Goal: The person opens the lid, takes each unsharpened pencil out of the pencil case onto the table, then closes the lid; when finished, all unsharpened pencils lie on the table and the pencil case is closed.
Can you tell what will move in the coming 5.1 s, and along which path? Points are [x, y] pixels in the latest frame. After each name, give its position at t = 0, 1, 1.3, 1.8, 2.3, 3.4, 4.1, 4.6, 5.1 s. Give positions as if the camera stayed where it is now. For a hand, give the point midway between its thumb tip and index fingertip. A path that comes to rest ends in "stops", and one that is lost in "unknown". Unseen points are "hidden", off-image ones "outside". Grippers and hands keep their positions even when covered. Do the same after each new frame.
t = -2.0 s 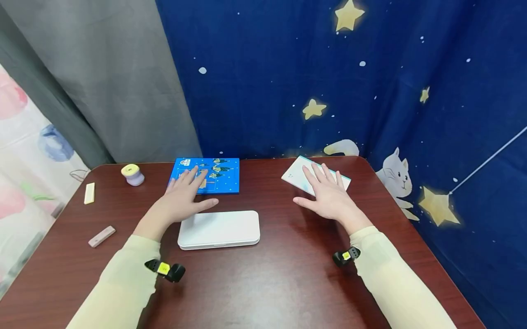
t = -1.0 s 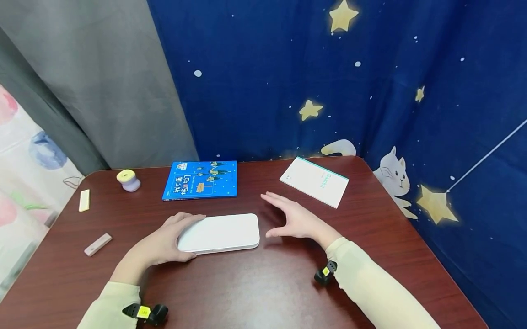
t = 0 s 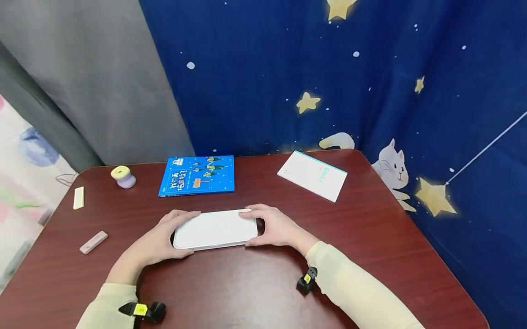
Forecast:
white pencil case: [216, 229] [215, 229] [215, 229] [214, 229] [214, 228] [216, 219] stops
left hand: [192, 232] [187, 229] [186, 229] [185, 228] [186, 229] [176, 218] [179, 218] stops
right hand: [237, 229] [237, 228] [237, 229] [236, 226] [237, 224] [241, 186] [247, 190] [248, 188] [240, 203]

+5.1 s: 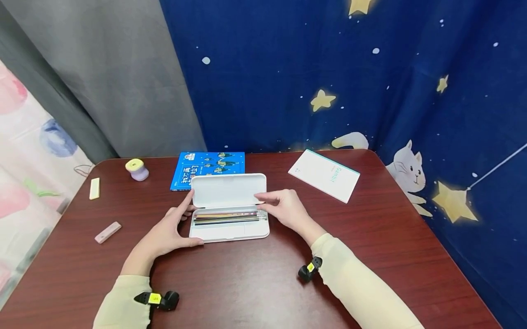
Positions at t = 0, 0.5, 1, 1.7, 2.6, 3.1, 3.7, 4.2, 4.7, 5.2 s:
black pencil: hidden hidden [226, 213] [261, 201] [298, 196] stops
right hand: [251, 201] [245, 215] [247, 212] [278, 198] [313, 195] [315, 194] [314, 195] [308, 181] [267, 191] [245, 211]

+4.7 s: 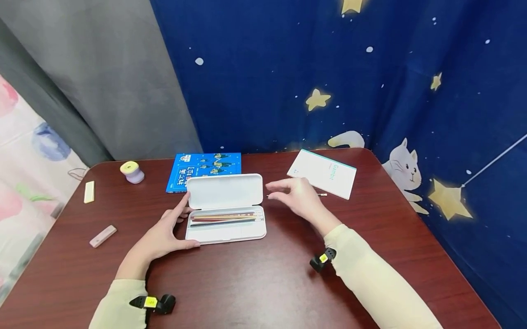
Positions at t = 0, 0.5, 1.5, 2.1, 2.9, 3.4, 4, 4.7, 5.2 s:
orange-yellow pencil: hidden hidden [221, 214] [256, 193] [293, 198] [296, 202] stops
right hand: [263, 192] [242, 212] [239, 212] [269, 191] [303, 198] [306, 201] [306, 201] [307, 201] [300, 197]

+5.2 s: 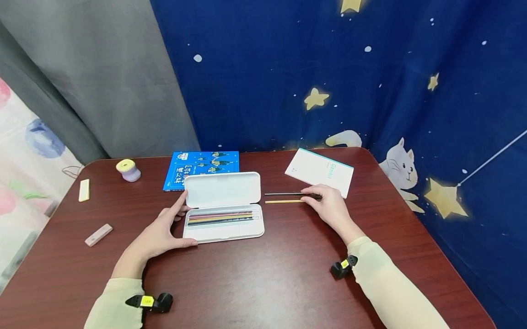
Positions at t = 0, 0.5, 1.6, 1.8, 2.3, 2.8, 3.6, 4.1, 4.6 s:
yellow pencil: hidden hidden [220, 217] [220, 217] [237, 208] [278, 200] [297, 207] stops
right hand: [298, 195] [267, 201] [242, 216] [242, 216] [256, 208] [298, 200] [313, 206] stops

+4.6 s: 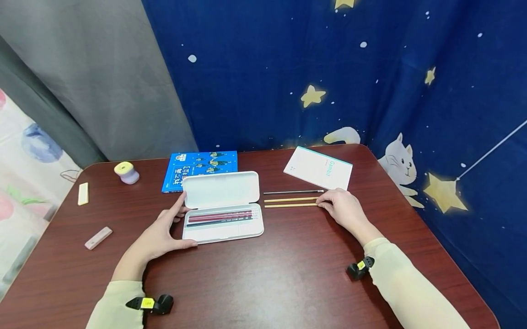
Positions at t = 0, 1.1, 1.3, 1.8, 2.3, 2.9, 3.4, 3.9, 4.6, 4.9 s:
red pencil: hidden hidden hidden [221, 217] [221, 217] [221, 221] [237, 208] [280, 200] [296, 211] [296, 211]
right hand: [314, 205] [262, 202] [252, 207] [240, 212] [238, 214] [237, 215] [254, 204] [292, 200] [308, 212] [308, 213]

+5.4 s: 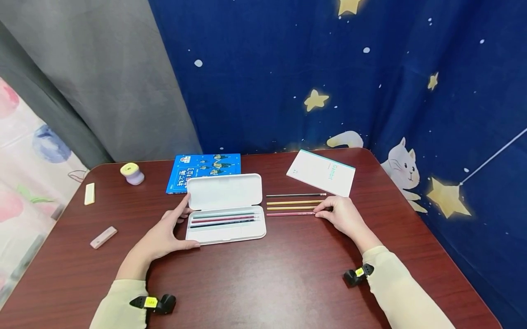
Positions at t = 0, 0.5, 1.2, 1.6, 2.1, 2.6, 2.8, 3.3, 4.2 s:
teal pencil: [225, 214] [225, 214] [225, 214] [225, 214] [224, 214] [224, 216] [224, 216] [246, 211] [298, 218]
right hand: [310, 214] [310, 211] [272, 202] [249, 213] [241, 215] [240, 217] [241, 215] [263, 211] [313, 219]

